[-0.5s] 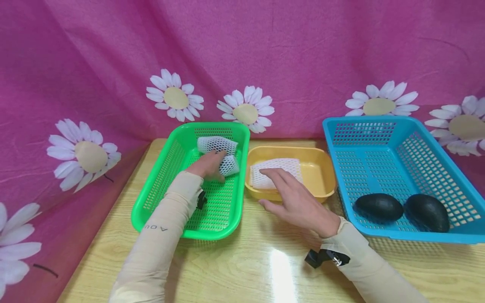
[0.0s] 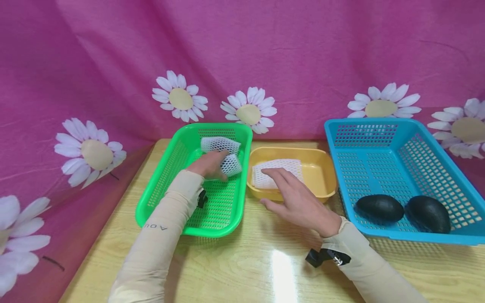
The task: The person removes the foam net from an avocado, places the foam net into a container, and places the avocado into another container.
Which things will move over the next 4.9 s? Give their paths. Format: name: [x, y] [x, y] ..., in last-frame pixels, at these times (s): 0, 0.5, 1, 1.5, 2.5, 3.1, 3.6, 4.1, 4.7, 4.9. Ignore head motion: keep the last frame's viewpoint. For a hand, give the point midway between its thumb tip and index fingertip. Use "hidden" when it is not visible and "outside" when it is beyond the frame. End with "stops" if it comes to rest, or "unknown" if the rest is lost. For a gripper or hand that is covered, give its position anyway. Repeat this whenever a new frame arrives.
dark avocado: [228, 165] [227, 164] [226, 163] [226, 163] [225, 163] [226, 164] [235, 169] [250, 178] [266, 192] [269, 197]
white foam net: [230, 165] [229, 164] [228, 163] [228, 163] [228, 162] [230, 164] [239, 168] [253, 178] [270, 193] [274, 198]
left hand: [232, 166] [230, 164] [230, 166] [231, 165] [231, 165] [234, 165] [244, 169] [258, 178] [272, 191] [276, 195]
right hand: [263, 184] [263, 185] [264, 186] [263, 190] [272, 192] [275, 191] [276, 192] [278, 193] [282, 197] [285, 202]

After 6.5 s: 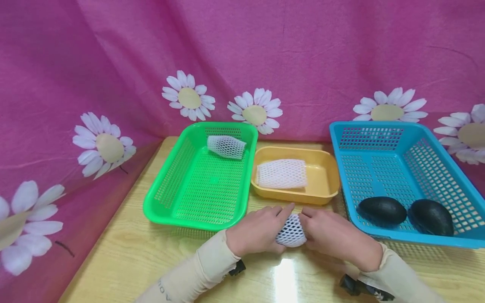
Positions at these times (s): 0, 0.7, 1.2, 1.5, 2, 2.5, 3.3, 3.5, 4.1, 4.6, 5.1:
dark avocado: [287, 231] [286, 232] [286, 232] [286, 232] [289, 232] [291, 232] [297, 230] [297, 230] [299, 231] stops
left hand: [290, 221] [286, 225] [284, 226] [284, 226] [284, 228] [283, 227] [282, 225] [288, 224] [291, 229] [285, 229] [287, 232]

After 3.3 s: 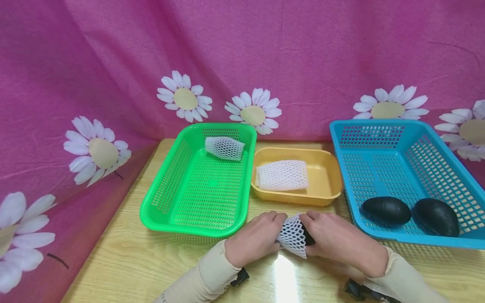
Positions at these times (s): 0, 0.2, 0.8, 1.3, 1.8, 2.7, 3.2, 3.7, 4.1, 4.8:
dark avocado: [299, 233] [300, 233] [301, 234] [304, 234] [304, 236] [306, 237] [308, 241] [306, 244] stops
white foam net: [292, 235] [293, 236] [294, 238] [293, 236] [293, 238] [290, 231] [289, 228] [290, 219] [292, 218] [300, 200]
left hand: [284, 228] [291, 227] [293, 232] [287, 232] [290, 235] [281, 225] [280, 220] [282, 216] [284, 212] [292, 194]
right hand: [304, 232] [304, 233] [301, 233] [303, 236] [300, 236] [304, 237] [306, 240] [303, 242] [304, 244] [301, 239]

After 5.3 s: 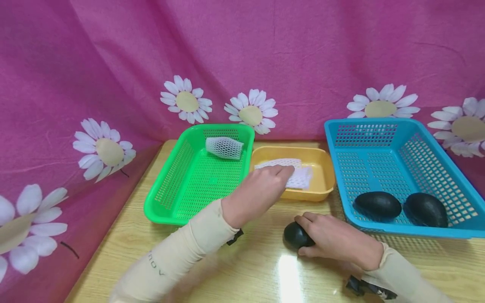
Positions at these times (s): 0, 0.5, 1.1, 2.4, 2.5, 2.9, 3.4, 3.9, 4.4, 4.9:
white foam net: [297, 177] [296, 165] [297, 147] [297, 144] [296, 145] [298, 154] [296, 164] [296, 168] stops
left hand: [288, 175] [286, 164] [283, 149] [287, 147] [287, 149] [288, 157] [288, 168] [290, 175] [296, 176] [295, 169]

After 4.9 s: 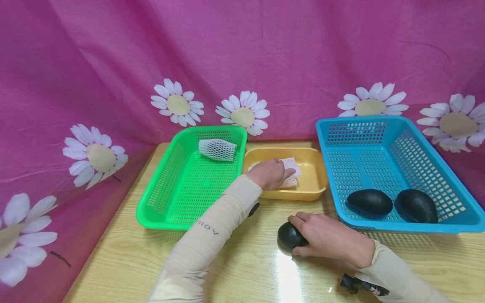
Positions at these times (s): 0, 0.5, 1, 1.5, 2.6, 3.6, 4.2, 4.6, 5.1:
dark avocado: [295, 237] [295, 236] [295, 237] [295, 238] [294, 237] [295, 231] [297, 221] [303, 216] [312, 203]
white foam net: [288, 168] [268, 169] stops
left hand: [288, 169] [288, 166] [289, 164] [289, 168] [299, 194] [304, 212] [303, 210] [306, 206] [308, 192]
right hand: [291, 233] [291, 233] [291, 232] [289, 233] [289, 232] [290, 227] [293, 216] [297, 213] [307, 200]

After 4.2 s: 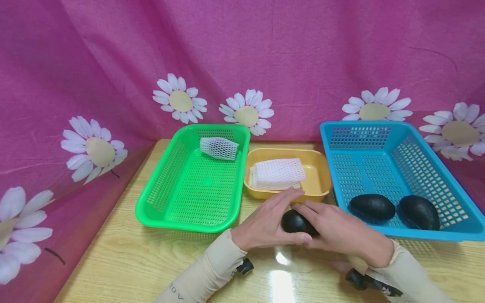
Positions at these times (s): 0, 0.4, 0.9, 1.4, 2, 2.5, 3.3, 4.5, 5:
dark avocado: [300, 224] [306, 219] [316, 206] [331, 197] [347, 184] [354, 177] [356, 180] [352, 184] [353, 184]
left hand: [306, 212] [310, 209] [313, 195] [320, 189] [330, 176] [333, 170] [340, 166] stops
right hand: [296, 218] [301, 216] [311, 203] [324, 196] [339, 184] [345, 177] [347, 180] [343, 186] [342, 185]

